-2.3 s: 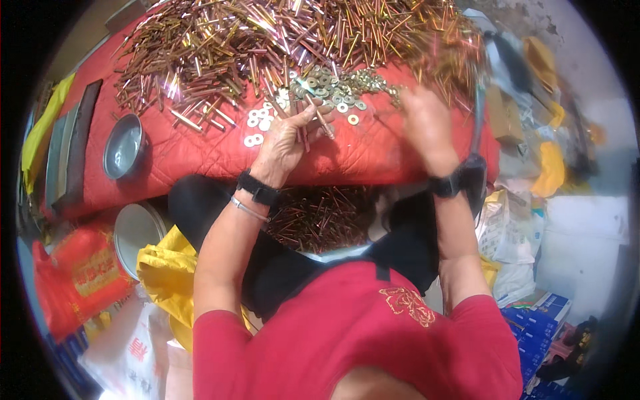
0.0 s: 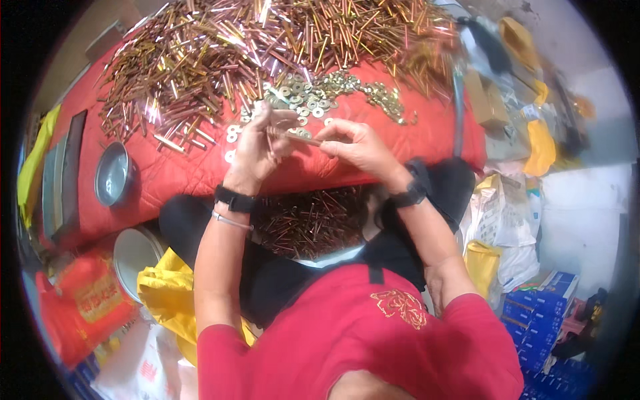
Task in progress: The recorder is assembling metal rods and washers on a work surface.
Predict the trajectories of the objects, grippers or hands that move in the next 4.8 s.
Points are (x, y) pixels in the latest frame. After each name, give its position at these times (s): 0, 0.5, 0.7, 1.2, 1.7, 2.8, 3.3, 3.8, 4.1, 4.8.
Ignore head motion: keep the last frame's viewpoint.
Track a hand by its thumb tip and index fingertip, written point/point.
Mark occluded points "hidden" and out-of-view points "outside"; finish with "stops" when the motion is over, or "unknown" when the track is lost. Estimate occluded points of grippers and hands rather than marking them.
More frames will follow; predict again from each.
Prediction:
bunch of copper-colored metal rods: (272, 138) (288, 144) (284, 143) (288, 125) (292, 115) (294, 116) (295, 116) (298, 117) (297, 118) (301, 124)
copper-colored metal rod: (302, 139) (291, 159) (288, 165) (298, 117) (321, 118) (324, 126) (322, 128) (324, 131) (325, 130) (322, 140)
left hand: (270, 107)/(295, 113) (288, 116)/(289, 113) (276, 116)/(287, 119) (291, 114)/(307, 125) (311, 122)/(317, 139) (313, 127)/(316, 145) (314, 129)/(315, 146) (315, 132)/(316, 148) (313, 131)/(316, 148) (317, 138)/(318, 154)
right hand: (327, 143)/(323, 139) (297, 97)/(298, 90) (332, 89)/(331, 86) (352, 101)/(351, 96) (337, 110)/(333, 97) (341, 108)/(346, 112) (335, 113)/(341, 120) (337, 111)/(342, 118) (340, 115)/(340, 118) (331, 117)/(325, 102)

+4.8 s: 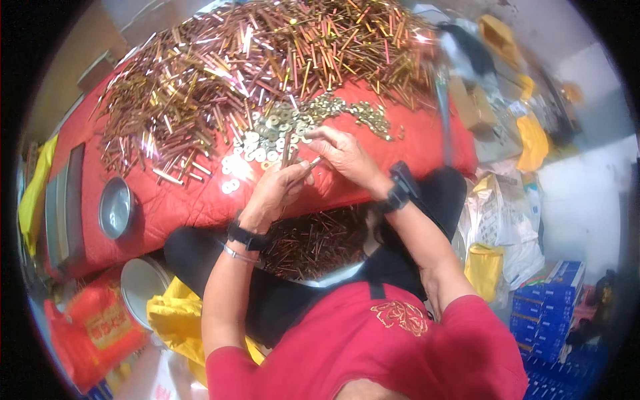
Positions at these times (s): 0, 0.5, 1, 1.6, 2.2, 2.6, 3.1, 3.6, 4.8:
bunch of copper-colored metal rods: (289, 153) (291, 155) (260, 149) (253, 144) (257, 144) (261, 146) (269, 149) (256, 149) (292, 149)
copper-colored metal rod: (310, 166) (293, 171) (279, 175) (270, 153) (281, 144) (293, 154) (299, 162) (289, 157) (299, 166)
left hand: (305, 164)/(308, 180) (305, 164)/(312, 175) (268, 146)/(273, 138) (264, 138)/(273, 132) (275, 143)/(277, 145) (282, 153)/(284, 155) (286, 160)/(284, 161) (240, 132)/(266, 131) (294, 148)/(296, 143)
right hand: (317, 142)/(309, 129) (372, 107)/(372, 100) (385, 97)/(389, 96) (336, 146)/(336, 140) (330, 146)/(333, 142) (329, 145)/(320, 146) (327, 163)/(315, 158) (316, 166)/(308, 163) (341, 137)/(342, 135)

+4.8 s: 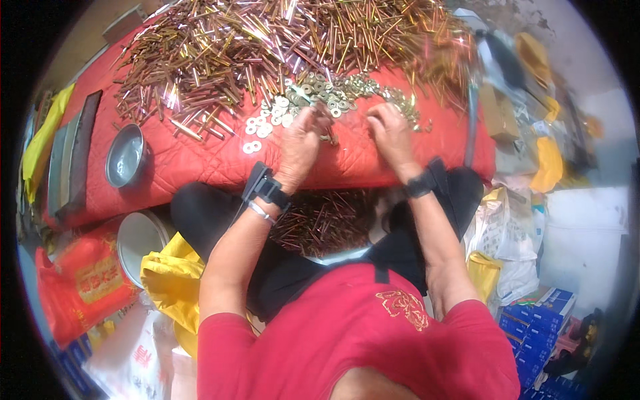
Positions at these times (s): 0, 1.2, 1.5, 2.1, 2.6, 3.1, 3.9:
copper-colored metal rod: (326, 138) (348, 125) (352, 132) (351, 133) (350, 129) (348, 130) (339, 140)
left hand: (325, 119)/(326, 115) (336, 125)/(339, 139) (340, 130)/(340, 142) (340, 131)/(337, 145) (338, 129)/(337, 144) (336, 129)/(336, 143) (334, 135)/(337, 150)
right hand: (372, 117)/(374, 115) (364, 119)/(365, 104) (367, 122)/(362, 106) (364, 119)/(364, 130) (365, 113)/(371, 126) (358, 119)/(365, 122) (349, 120)/(353, 95)

